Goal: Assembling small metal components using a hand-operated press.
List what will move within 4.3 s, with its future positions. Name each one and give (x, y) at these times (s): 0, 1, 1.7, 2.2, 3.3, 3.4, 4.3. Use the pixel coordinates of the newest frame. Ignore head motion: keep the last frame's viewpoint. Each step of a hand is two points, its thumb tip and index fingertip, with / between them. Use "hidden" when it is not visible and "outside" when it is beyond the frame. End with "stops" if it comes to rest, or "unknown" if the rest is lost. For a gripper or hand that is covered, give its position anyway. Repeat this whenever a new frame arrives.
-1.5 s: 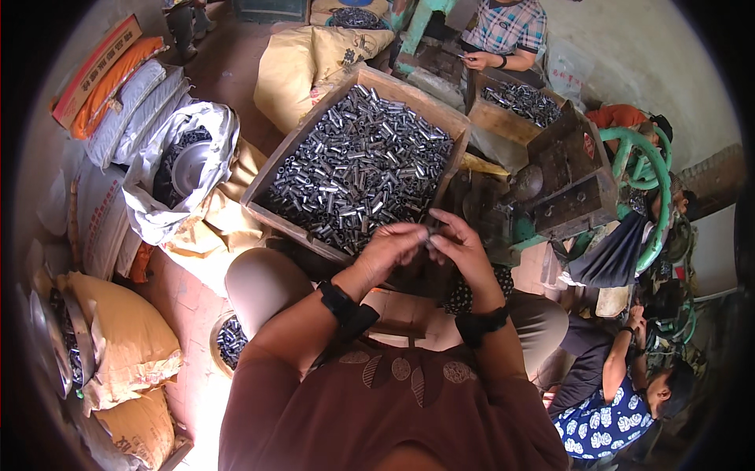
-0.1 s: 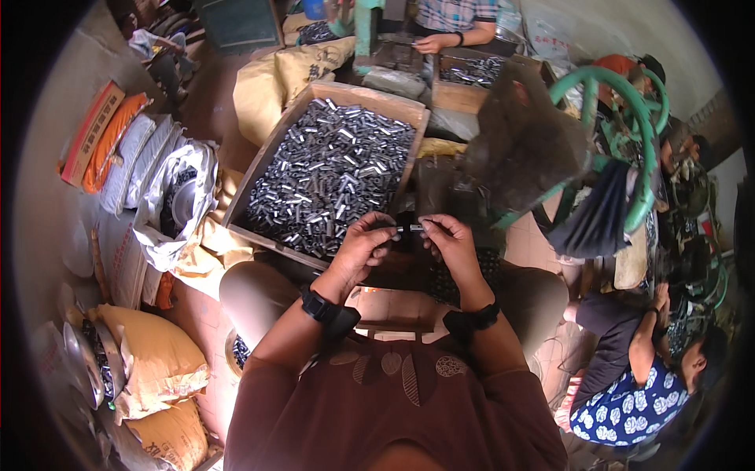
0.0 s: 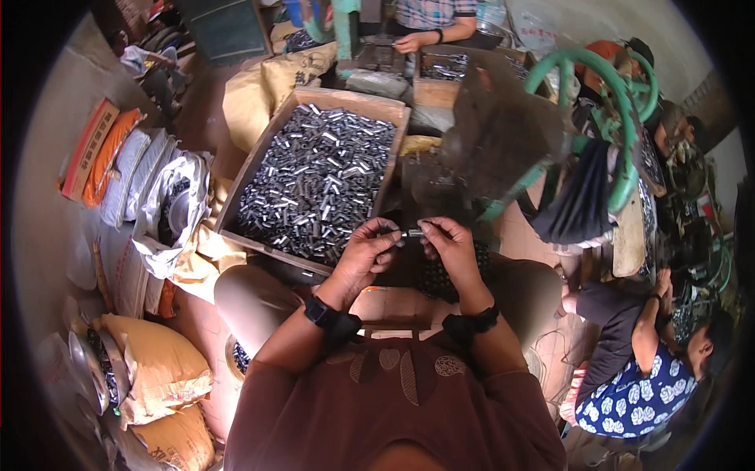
dark cloth on the handwheel: (580, 200) (580, 200) (580, 200) (609, 173) (612, 157) (613, 154) (608, 163)
small cylindrical metal component: (409, 233) (446, 247) (416, 204) (427, 185) (424, 188) (423, 188) (423, 182)
left hand: (396, 235)/(394, 229) (438, 247)/(437, 245) (411, 203)/(409, 202) (422, 186)/(420, 184) (408, 186)/(406, 176) (406, 187)/(404, 174) (422, 183)/(420, 177)
right hand: (425, 225)/(420, 223) (458, 240)/(457, 248) (583, 238)/(604, 230) (603, 181)/(615, 175) (610, 163)/(621, 160) (612, 160)/(623, 157) (602, 176)/(618, 179)

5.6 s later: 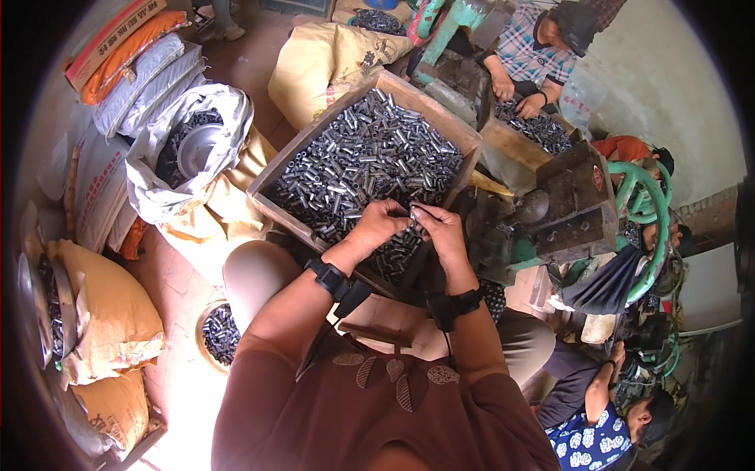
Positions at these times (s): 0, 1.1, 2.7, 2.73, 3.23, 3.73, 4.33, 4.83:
small cylindrical metal component: (410, 217) (423, 228) (400, 221) (401, 221) (453, 258) (494, 287) (487, 299) (458, 220)
left hand: (410, 221)/(410, 218) (416, 228)/(417, 223) (392, 225)/(384, 220) (396, 223)/(389, 219) (444, 256)/(442, 251) (487, 287)/(489, 283) (483, 296)/(484, 292) (453, 220)/(452, 217)
right hand: (417, 212)/(414, 205) (440, 222)/(438, 233) (414, 209)/(411, 203) (415, 212)/(412, 205) (471, 257)/(465, 252) (504, 291)/(500, 283) (500, 296)/(492, 290) (605, 295)/(624, 297)

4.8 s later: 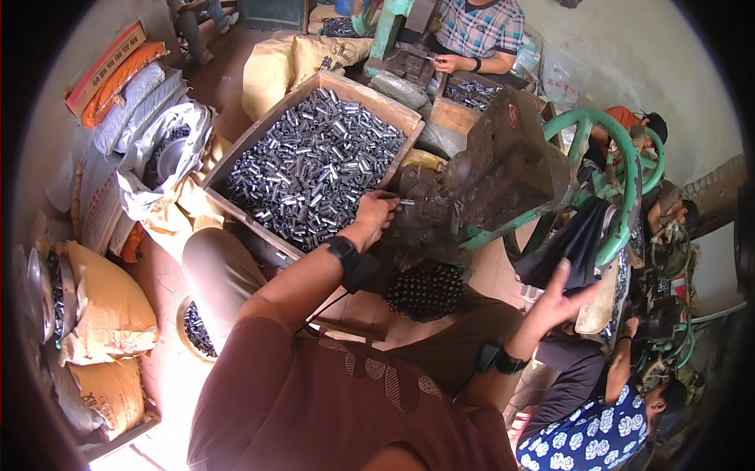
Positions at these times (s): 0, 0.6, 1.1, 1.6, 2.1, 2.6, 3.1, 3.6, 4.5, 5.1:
dark cloth on the handwheel: (571, 247) (610, 202) (609, 209) (608, 219) (570, 249) stops
small cylindrical metal component: (405, 201) (423, 199) (409, 198) (425, 199) hidden hidden hidden hidden hidden hidden
small cylindrical metal component: hidden hidden hidden hidden hidden hidden (338, 192) (345, 198) (350, 200) (362, 242)
left hand: (399, 201)/(398, 199) (422, 200)/(420, 196) (406, 196)/(402, 185) (424, 199)/(425, 196) (368, 210)/(372, 199) (320, 229)/(324, 225) (335, 191)/(335, 197) (334, 194)/(336, 193) (337, 202)/(338, 197) (353, 241)/(370, 232)
right hand: (574, 266)/(602, 269) (610, 213)/(627, 213) (608, 221)/(623, 224) (601, 228)/(616, 233) (602, 240)/(629, 249) (358, 184)/(359, 172) (359, 199)/(363, 184) (355, 194)/(357, 189) (365, 193)/(366, 199) (362, 240)/(366, 204)

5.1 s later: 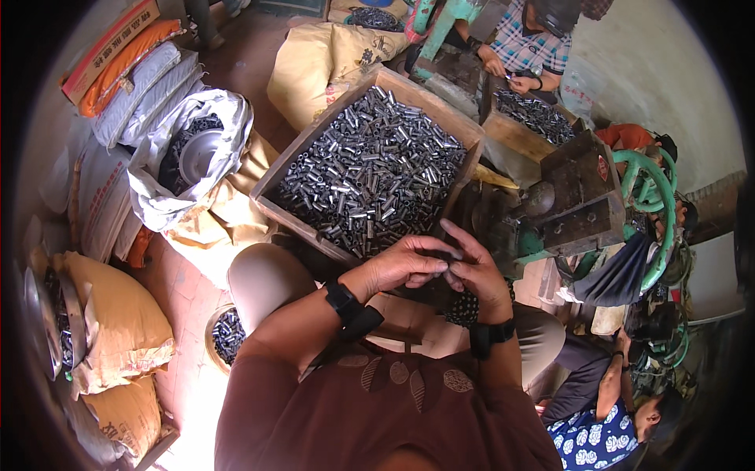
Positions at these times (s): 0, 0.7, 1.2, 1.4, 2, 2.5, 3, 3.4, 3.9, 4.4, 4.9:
dark cloth on the handwheel: (615, 274) (615, 274) (615, 274) (615, 274) (615, 274) (615, 274) (615, 274) (615, 274) (615, 274) (615, 274) (631, 258)
small cylindrical metal component: (448, 265) (372, 191) (405, 213) (399, 203) (379, 187) (398, 205) (455, 245) (501, 276) (500, 284) (465, 235) (476, 213)
left hand: (443, 265)/(456, 254) (364, 183)/(376, 183) (404, 209)/(405, 195) (397, 206)/(397, 192) (379, 189)/(380, 187) (395, 210)/(394, 208) (448, 244)/(449, 241) (494, 276)/(496, 272) (495, 282)/(495, 276) (463, 235)/(461, 232) (472, 213)/(470, 210)
right hand: (454, 265)/(446, 224) (400, 221)/(409, 213) (409, 199)/(408, 198) (405, 191)/(401, 192) (373, 229)/(380, 223) (411, 204)/(411, 197) (472, 240)/(466, 245) (513, 271)/(507, 281) (509, 275)/(506, 286) (589, 295)/(599, 292) (625, 267)/(632, 263)

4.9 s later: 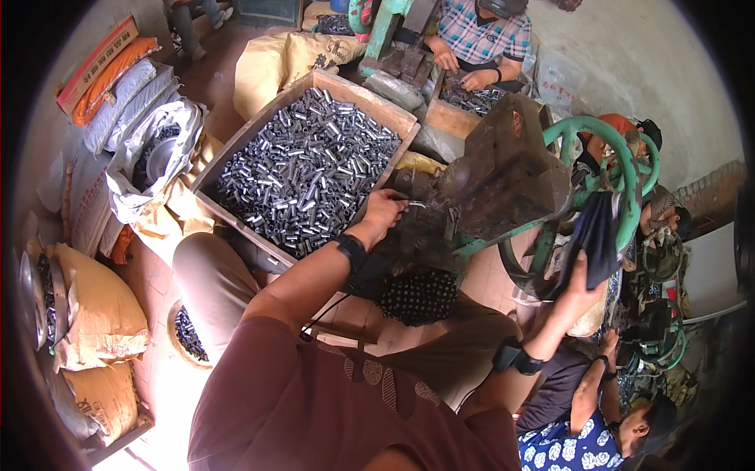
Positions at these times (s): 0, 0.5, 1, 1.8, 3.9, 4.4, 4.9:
dark cloth on the handwheel: (591, 241) (577, 257) (609, 213) (599, 233) (563, 262) stops
left hand: (408, 204)/(407, 201) (419, 204)/(415, 200) (405, 202)/(407, 196) (418, 200)/(417, 197) (308, 232)/(312, 227) (321, 215)/(321, 209) (324, 208)/(325, 206)
right hand: (583, 252)/(594, 249) (568, 261)/(586, 265) (612, 223)/(615, 222) (590, 251)/(602, 254) (354, 220)/(358, 218) stops

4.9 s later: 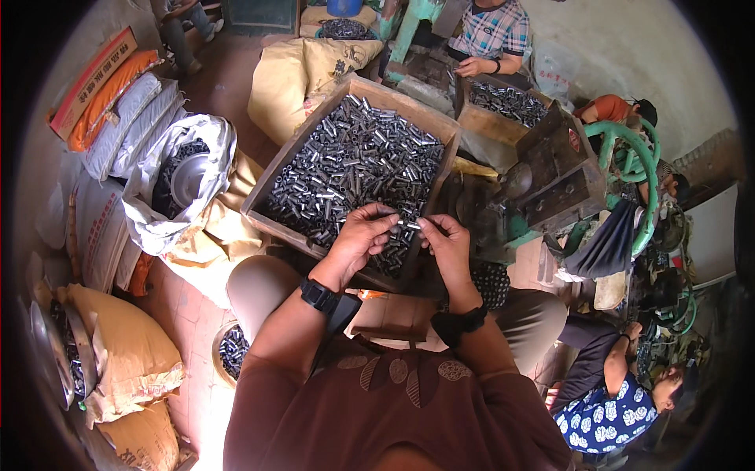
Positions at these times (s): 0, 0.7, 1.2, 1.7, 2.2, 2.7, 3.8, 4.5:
small cylindrical metal component: (410, 225) (408, 226) (406, 228) (403, 226) (401, 224) (399, 223) (494, 267) (456, 229)
left hand: (395, 218)/(395, 215) (399, 224)/(398, 220) (397, 221)/(407, 221) (380, 262)/(371, 255) (377, 249)/(372, 233) (396, 229)/(398, 224) (486, 269)/(487, 264) (451, 228)/(447, 225)
right hand: (421, 222)/(422, 224) (417, 228)/(418, 218) (412, 226)/(409, 200) (406, 229)/(406, 222) (378, 214)/(375, 200) (418, 221)/(414, 210) (508, 259)/(502, 271) (589, 275)/(601, 270)

